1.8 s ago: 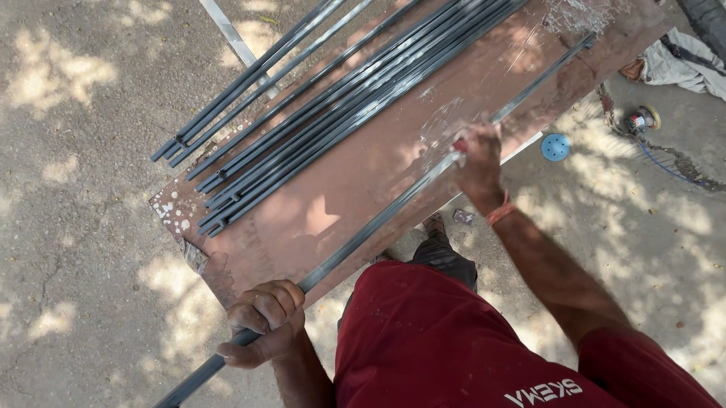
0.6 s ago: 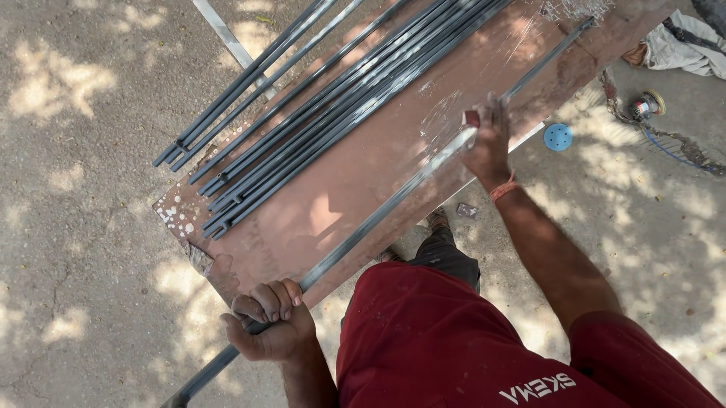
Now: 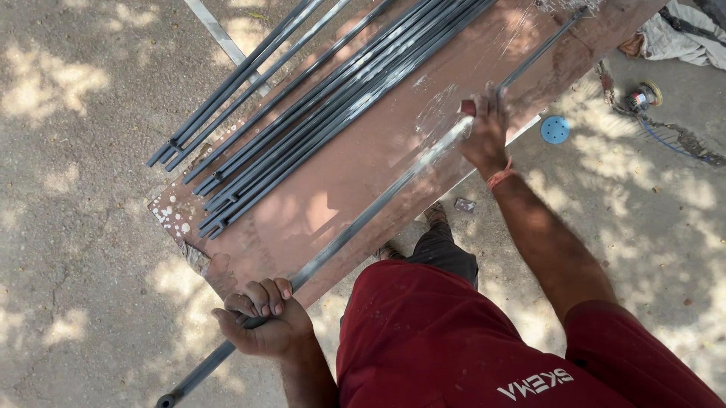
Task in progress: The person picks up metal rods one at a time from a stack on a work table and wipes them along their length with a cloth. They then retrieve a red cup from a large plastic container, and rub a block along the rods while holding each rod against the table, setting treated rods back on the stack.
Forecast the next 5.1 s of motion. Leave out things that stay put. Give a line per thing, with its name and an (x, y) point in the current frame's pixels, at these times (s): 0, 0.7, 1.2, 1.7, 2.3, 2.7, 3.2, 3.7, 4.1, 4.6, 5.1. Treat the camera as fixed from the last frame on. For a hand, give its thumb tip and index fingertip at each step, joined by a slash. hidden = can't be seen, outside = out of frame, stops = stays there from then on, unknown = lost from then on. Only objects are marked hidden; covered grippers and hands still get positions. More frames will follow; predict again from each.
long grey metal rod: (380, 204) (378, 207) (375, 205) (369, 203) (369, 200) (363, 208) (366, 211) (384, 208) (379, 213) (381, 212) (378, 204)
dark red sanding block: (468, 109) (445, 137) (469, 107) (437, 132) (428, 139) (385, 184) (451, 112) (468, 113) (399, 190) (406, 182) (491, 136)
left hand: (211, 320)/(256, 324) (211, 311)/(237, 300) (205, 324)/(243, 314) (199, 332)/(234, 311) (196, 332)/(232, 311) (197, 333)/(233, 318) (202, 343)/(237, 322) (191, 359)/(249, 336) (190, 357)/(248, 340) (194, 352)/(249, 340) (186, 346)/(242, 331)
right hand: (459, 136)/(474, 96) (431, 165)/(447, 124) (459, 136)/(470, 98) (434, 149)/(442, 116) (427, 159)/(434, 122) (385, 203)/(394, 159) (443, 146)/(457, 106) (456, 141)/(469, 104) (399, 203)/(410, 162) (407, 190)/(415, 155) (494, 132)/(493, 120)

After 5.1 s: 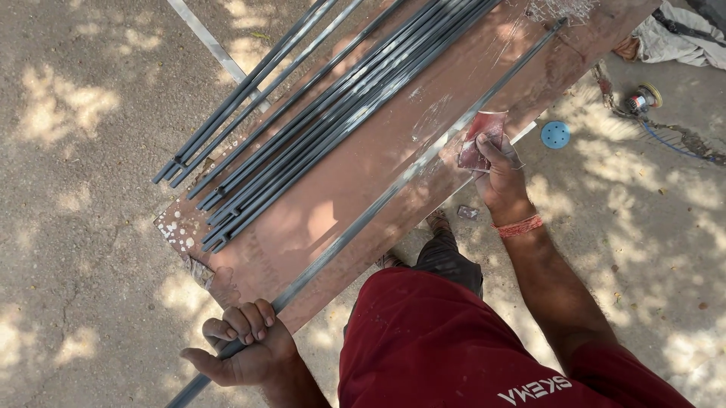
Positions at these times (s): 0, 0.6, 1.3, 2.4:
long grey metal rod: (370, 212) (370, 211) (376, 214) (392, 194)
dark red sanding block: (480, 142) (468, 133) (420, 157) (485, 91)
left hand: (182, 357)/(237, 341) (182, 355)/(233, 338) (194, 366)/(246, 354) (190, 379)/(231, 351)
right hand: (482, 138)/(481, 126) (472, 139)/(475, 113) (428, 163)/(420, 146) (468, 123)/(479, 86)

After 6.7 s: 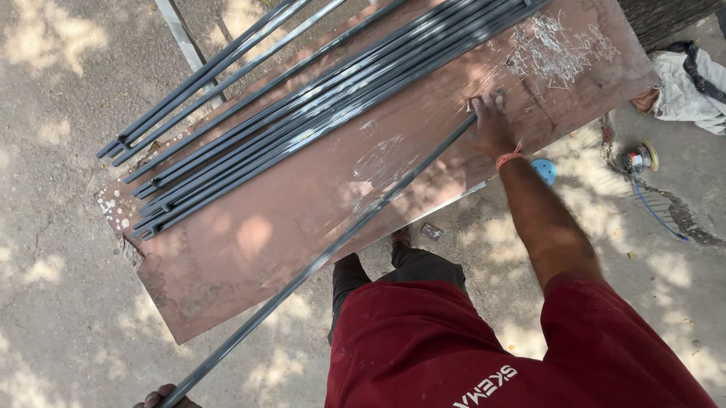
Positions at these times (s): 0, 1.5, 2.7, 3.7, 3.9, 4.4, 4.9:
long grey metal rod: (338, 245) (197, 357) outside outside outside outside outside
dark red sanding block: (472, 105) (229, 328) (221, 351) (165, 406) (174, 406) outside (302, 294)
left hand: (144, 394)/(146, 392) outside outside outside outside outside outside
right hand: (466, 139)/(471, 99) (250, 361)/(220, 346) (229, 347)/(217, 355) outside outside/(155, 401) outside (304, 298)/(296, 288)

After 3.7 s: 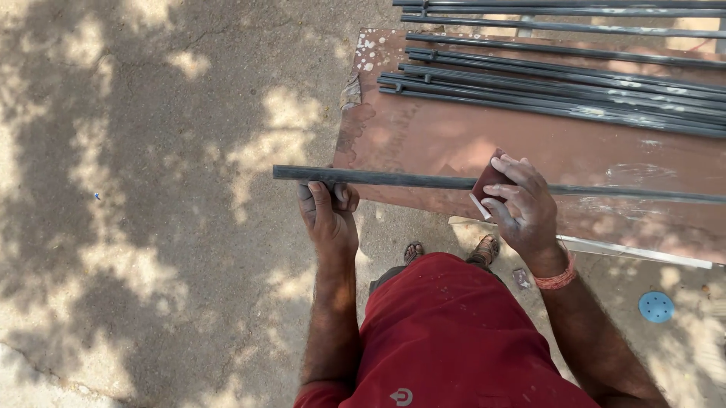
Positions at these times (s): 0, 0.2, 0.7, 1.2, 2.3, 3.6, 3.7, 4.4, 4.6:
long grey metal rod: (459, 182) (475, 186) (518, 193) (529, 187) (478, 203) (534, 192) (534, 191) (513, 199) (498, 199)
dark red sanding block: (490, 184) (501, 189) (382, 194) (606, 197) (322, 203) (546, 195) (600, 195) (425, 196) (542, 198)
left hand: (312, 184)/(328, 181) (312, 188)/(329, 176) (306, 196)/(322, 191) (309, 187)/(322, 178) (326, 202)/(330, 180) (305, 189)/(339, 182) (298, 186)/(333, 176) (280, 191)/(317, 193) (272, 188)/(309, 197)
right hand: (482, 204)/(490, 189) (489, 202)/(506, 170) (390, 199)/(398, 172) (598, 202)/(612, 188) (331, 210)/(317, 167) (536, 190)/(548, 185) (591, 193)/(605, 188) (433, 193)/(441, 187) (543, 194)/(545, 189)

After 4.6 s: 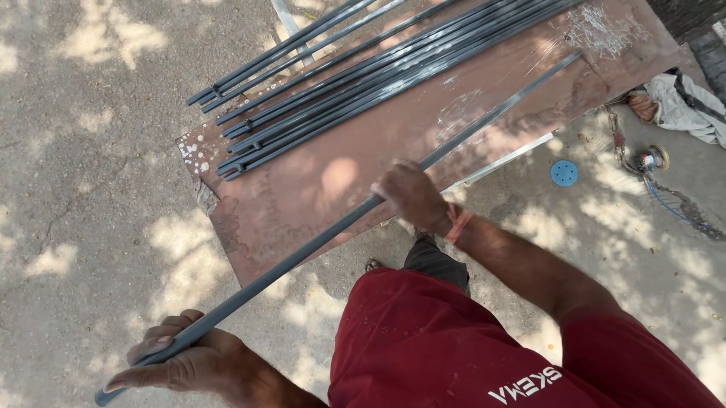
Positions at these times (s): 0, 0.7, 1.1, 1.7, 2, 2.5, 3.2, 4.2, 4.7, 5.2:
long grey metal rod: (346, 222) (354, 215) (399, 191) (424, 154) (430, 146) (408, 152) (391, 169) (405, 178) (393, 175) (384, 183)
dark red sanding block: (380, 194) (363, 203) (462, 135) (421, 138) (500, 104) (449, 105) (436, 118) (436, 146) (469, 111) (433, 139)
left hand: (121, 386)/(175, 356) (157, 365)/(176, 309) (180, 343)/(207, 323) (299, 250)/(324, 217) (297, 247)/(295, 211) (301, 237)/(319, 207) (288, 246)/(320, 227) (309, 245)/(335, 227) (306, 237)/(330, 218) (302, 243)/(323, 224)
right hand: (378, 191)/(377, 186) (368, 203)/(364, 193) (461, 134)/(459, 130) (435, 143)/(431, 128) (498, 93)/(498, 89) (452, 125)/(450, 89) (436, 148)/(436, 109) (451, 155)/(450, 123) (459, 136)/(462, 107) (444, 155)/(447, 123)

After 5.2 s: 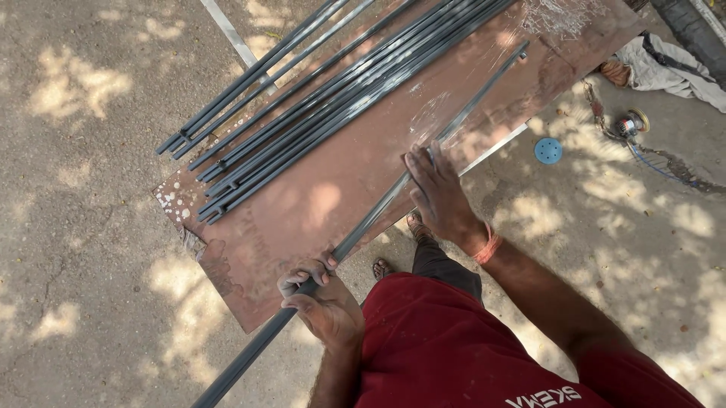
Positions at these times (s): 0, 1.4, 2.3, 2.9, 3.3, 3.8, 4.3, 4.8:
long grey metal rod: (363, 227) (360, 236) (351, 232) (348, 244) (353, 239) (369, 238) stops
dark red sanding block: (408, 164) (400, 181) (390, 176) (377, 195) (368, 213) (376, 211) (378, 217) (376, 210)
left hand: (289, 303)/(308, 278) (287, 313)/(305, 286) (276, 307)/(292, 285) (285, 307)/(298, 285) (292, 307)/(302, 282) (296, 311)/(308, 290) (299, 304)/(315, 287) (294, 308)/(310, 292)
right hand: (422, 179)/(419, 147) (408, 201)/(407, 167) (400, 192)/(393, 161) (393, 209)/(381, 176) (385, 226)/(371, 191) (393, 230)/(377, 194) stops

